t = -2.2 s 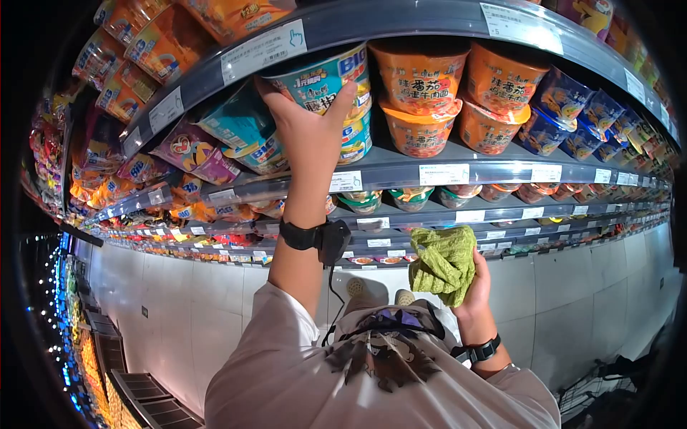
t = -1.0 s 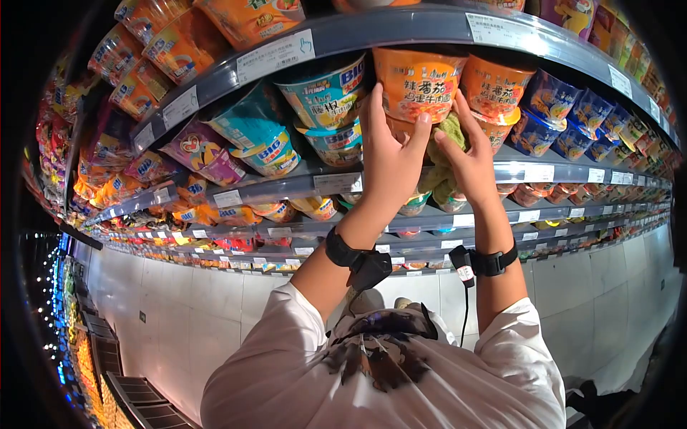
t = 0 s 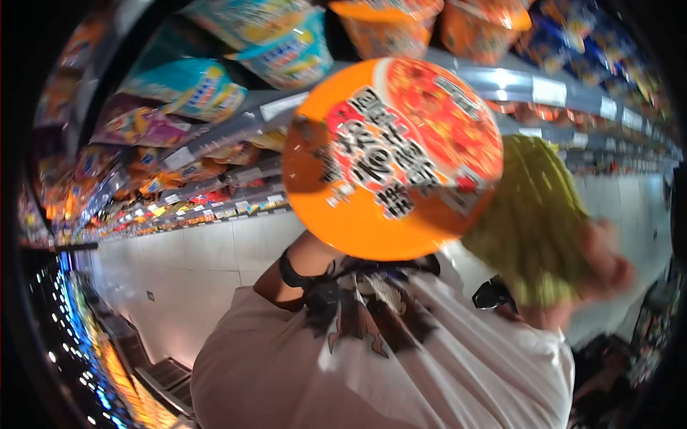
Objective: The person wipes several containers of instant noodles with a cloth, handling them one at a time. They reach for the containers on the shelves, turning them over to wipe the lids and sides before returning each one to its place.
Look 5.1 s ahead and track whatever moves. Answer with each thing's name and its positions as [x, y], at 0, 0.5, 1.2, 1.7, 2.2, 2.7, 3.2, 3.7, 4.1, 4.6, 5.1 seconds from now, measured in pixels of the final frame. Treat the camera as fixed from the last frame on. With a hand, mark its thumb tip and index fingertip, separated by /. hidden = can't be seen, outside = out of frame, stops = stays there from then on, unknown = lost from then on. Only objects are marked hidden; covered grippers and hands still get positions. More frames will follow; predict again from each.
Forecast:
green cloth: [528, 220] [450, 272] [423, 200] [403, 218] [376, 248] [336, 292] [392, 260] [463, 208] [492, 178] [512, 172] [521, 165]
orange noodle bowl: [393, 161] [392, 162] [390, 224] [370, 216] [326, 207] [321, 222] [345, 209] [411, 156] outside outside outside
left hand: [404, 222]/[375, 134] [404, 230]/[375, 154] [396, 267]/[384, 180] [354, 231]/[381, 186] [332, 259]/[302, 190] [325, 274]/[292, 206] [341, 265]/[325, 191] [408, 219]/[378, 136] [473, 22]/outside outside [529, 9]/outside
right hand: [553, 292]/[572, 230] [531, 340]/[487, 331] [413, 224]/[391, 186] [421, 212]/[416, 172] [373, 207]/[352, 194] [330, 261]/[318, 249] [388, 225]/[368, 216] [432, 186]/[438, 144] [485, 203]/[479, 174] [504, 198]/[498, 166] [511, 190]/[506, 158]

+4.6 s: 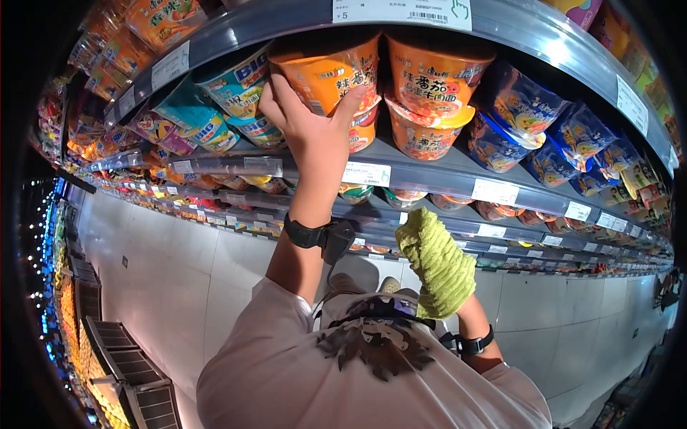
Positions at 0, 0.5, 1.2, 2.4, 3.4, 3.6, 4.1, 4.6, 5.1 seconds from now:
green cloth: [437, 263] [446, 258] [462, 267] [458, 287] [422, 255] [386, 307] [366, 305] [443, 290] [491, 273]
orange noodle bowl: [436, 75] [436, 75] [446, 80] [418, 244] [363, 287] [350, 262] [337, 251] [396, 277] [446, 254]
left hand: [363, 91]/[276, 69] [440, 112]/[416, 58] [474, 102]/[463, 59] [412, 297]/[367, 212] [340, 328]/[342, 247] [346, 311]/[322, 235] [342, 301]/[306, 230] [376, 315]/[358, 224] [444, 304]/[415, 220]
right hand: [422, 284]/[425, 254] [428, 278]/[432, 249] [446, 273]/[455, 245] [458, 269]/[460, 244] [415, 285]/[405, 267] [392, 284]/[382, 266] [387, 283]/[362, 268] [448, 271]/[422, 253] [474, 289]/[472, 268]

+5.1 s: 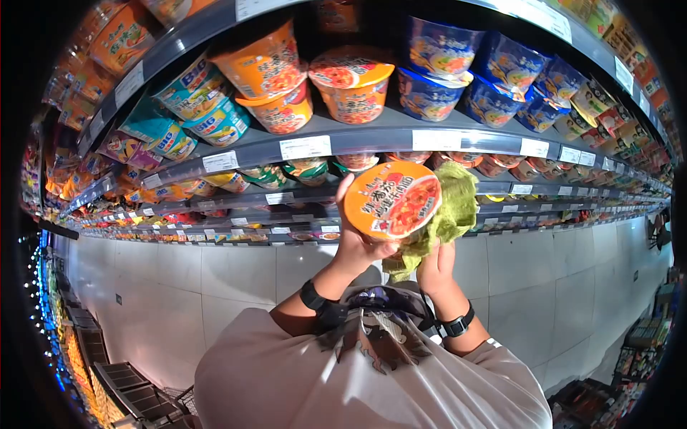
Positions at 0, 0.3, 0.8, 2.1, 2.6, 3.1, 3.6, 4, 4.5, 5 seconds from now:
green cloth: [445, 214] [458, 279] [437, 241] [451, 235] [460, 248] [466, 254] [488, 248] [470, 287] [477, 266] [403, 249]
orange noodle bowl: [392, 202] [448, 224] [390, 120] [354, 44] stops
blue noodle bowl: [441, 49] [441, 49] [441, 49] [441, 49] [456, 50] [473, 59] [502, 136] [503, 236] [448, 212] [426, 233]
left hand: [396, 246]/[355, 176] [436, 270]/[411, 182] [425, 190]/[326, 123] [456, 53]/[445, 13] [464, 60]/[460, 18] [472, 38]/[477, 38] [493, 202]/[511, 197] [493, 284]/[482, 202] [451, 264]/[425, 186] [415, 281]/[421, 233]
right hand: [431, 233]/[425, 213] [456, 212]/[432, 205] [452, 219]/[429, 215] [470, 223]/[453, 212] [479, 239]/[463, 233] [483, 245]/[468, 240] [505, 226]/[480, 215] [484, 226]/[456, 217] [491, 223]/[466, 209] [427, 273]/[413, 245]

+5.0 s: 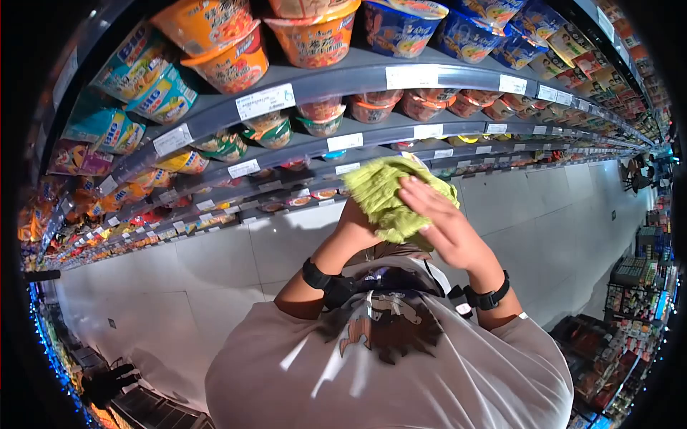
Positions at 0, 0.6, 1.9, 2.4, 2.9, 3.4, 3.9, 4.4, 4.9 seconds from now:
green cloth: [395, 196] [468, 168] [527, 180] [532, 165] [535, 159] [534, 156] [539, 160] [527, 153] [529, 194]
blue noodle bowl: [413, 177] [429, 211] [520, 150] [457, 41] outside outside stops
blue noodle bowl: [492, 9] [492, 9] [492, 9] [492, 9] [492, 9] [492, 9] [500, 5] [525, 32] [525, 134]
left hand: [409, 231]/[408, 177] [402, 225]/[384, 154] [537, 191]/[503, 100] [495, 94]/[478, 46] outside outside outside [543, 44]/[552, 35] [539, 172]/[524, 108]
right hand: [426, 219]/[406, 189] [468, 184]/[444, 165] [521, 141]/[495, 128] [533, 157]/[514, 136] [533, 159]/[527, 131] [521, 156]/[524, 125] [526, 158]/[529, 131] [541, 134]/[520, 119] [527, 143]/[508, 134]

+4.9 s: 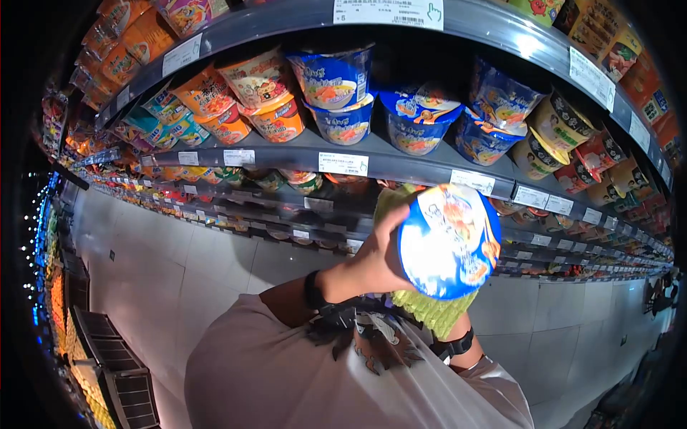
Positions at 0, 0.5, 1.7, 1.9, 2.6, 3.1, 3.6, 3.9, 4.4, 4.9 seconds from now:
green cloth: [432, 307] [474, 247] [415, 330] [446, 303] [377, 331] [437, 327] [528, 270] [494, 280] [500, 288] [501, 281]
blue noodle bowl: [448, 241] [454, 276] [414, 278] [377, 275] [350, 275] [447, 262] [516, 287] [517, 200] [466, 100] [470, 89]
left hand: [432, 287]/[406, 210] [446, 315]/[446, 240] [378, 315]/[383, 239] [365, 328]/[352, 240] [319, 316]/[325, 228] [433, 321]/[413, 226] [503, 299]/[504, 222] [504, 251]/[475, 149] [469, 107]/[402, 56] [469, 93]/[427, 53]
right hand: [452, 252]/[433, 237] [494, 252]/[472, 238] [459, 284]/[443, 256] [451, 301]/[440, 265] [413, 293]/[390, 269] [454, 303]/[429, 288] [532, 269]/[515, 252] [502, 279]/[500, 261] [517, 279]/[509, 269] [520, 277]/[512, 267]

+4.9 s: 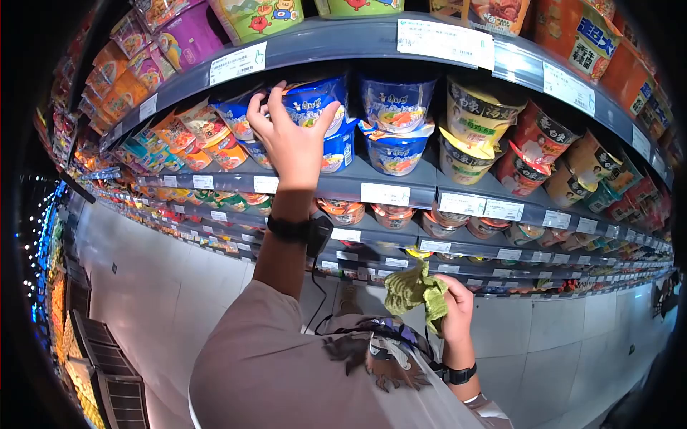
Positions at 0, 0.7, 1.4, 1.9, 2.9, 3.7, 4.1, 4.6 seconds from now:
green cloth: [416, 293] [432, 285] [415, 324] [427, 337] [424, 290] [498, 320] [495, 324] [429, 325]
blue noodle bowl: [396, 103] [402, 108] [457, 265] [462, 276] [475, 303] [484, 350] [485, 349] [417, 342]
left hand: [335, 107]/[283, 85] [381, 90]/[389, 82] [414, 304]/[427, 302] [451, 327]/[425, 243] [449, 342]/[449, 275] [462, 372]/[479, 321] [456, 367]/[479, 318] [399, 360]/[437, 325]
right hand: [440, 289]/[431, 279] [456, 283]/[448, 272] [454, 264]/[431, 247] [481, 289]/[461, 267] [498, 305]/[475, 278] [519, 346]/[509, 321] [500, 339]/[516, 316] [417, 360]/[447, 327]

